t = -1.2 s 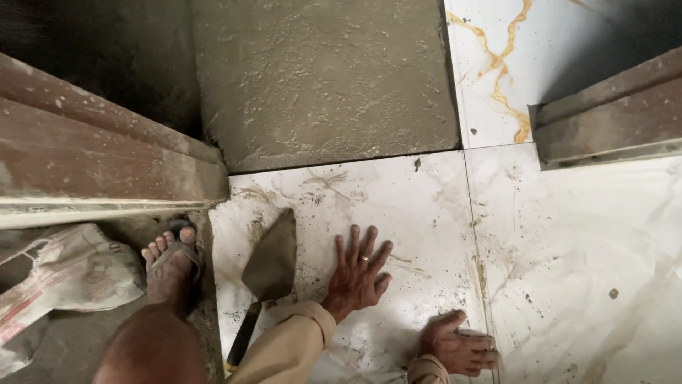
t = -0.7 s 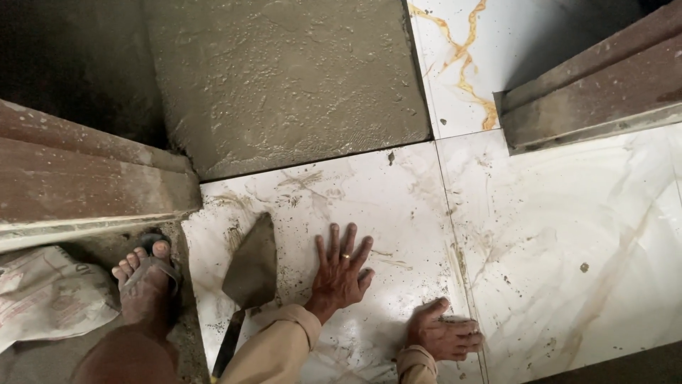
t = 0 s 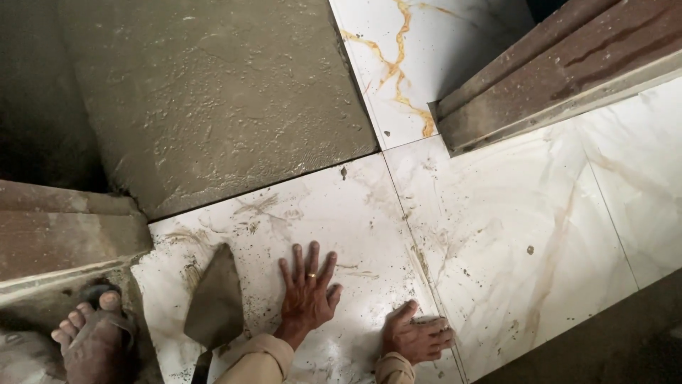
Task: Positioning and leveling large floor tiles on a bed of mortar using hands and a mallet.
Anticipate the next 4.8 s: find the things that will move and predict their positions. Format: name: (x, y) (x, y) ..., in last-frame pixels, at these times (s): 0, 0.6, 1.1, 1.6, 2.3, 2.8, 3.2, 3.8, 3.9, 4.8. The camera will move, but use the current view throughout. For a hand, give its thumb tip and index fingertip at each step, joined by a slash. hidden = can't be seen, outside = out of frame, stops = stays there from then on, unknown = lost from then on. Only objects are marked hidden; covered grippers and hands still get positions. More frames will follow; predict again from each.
right hand: (414, 301)/(446, 321) (408, 306)/(418, 314) (412, 304)/(442, 324) stops

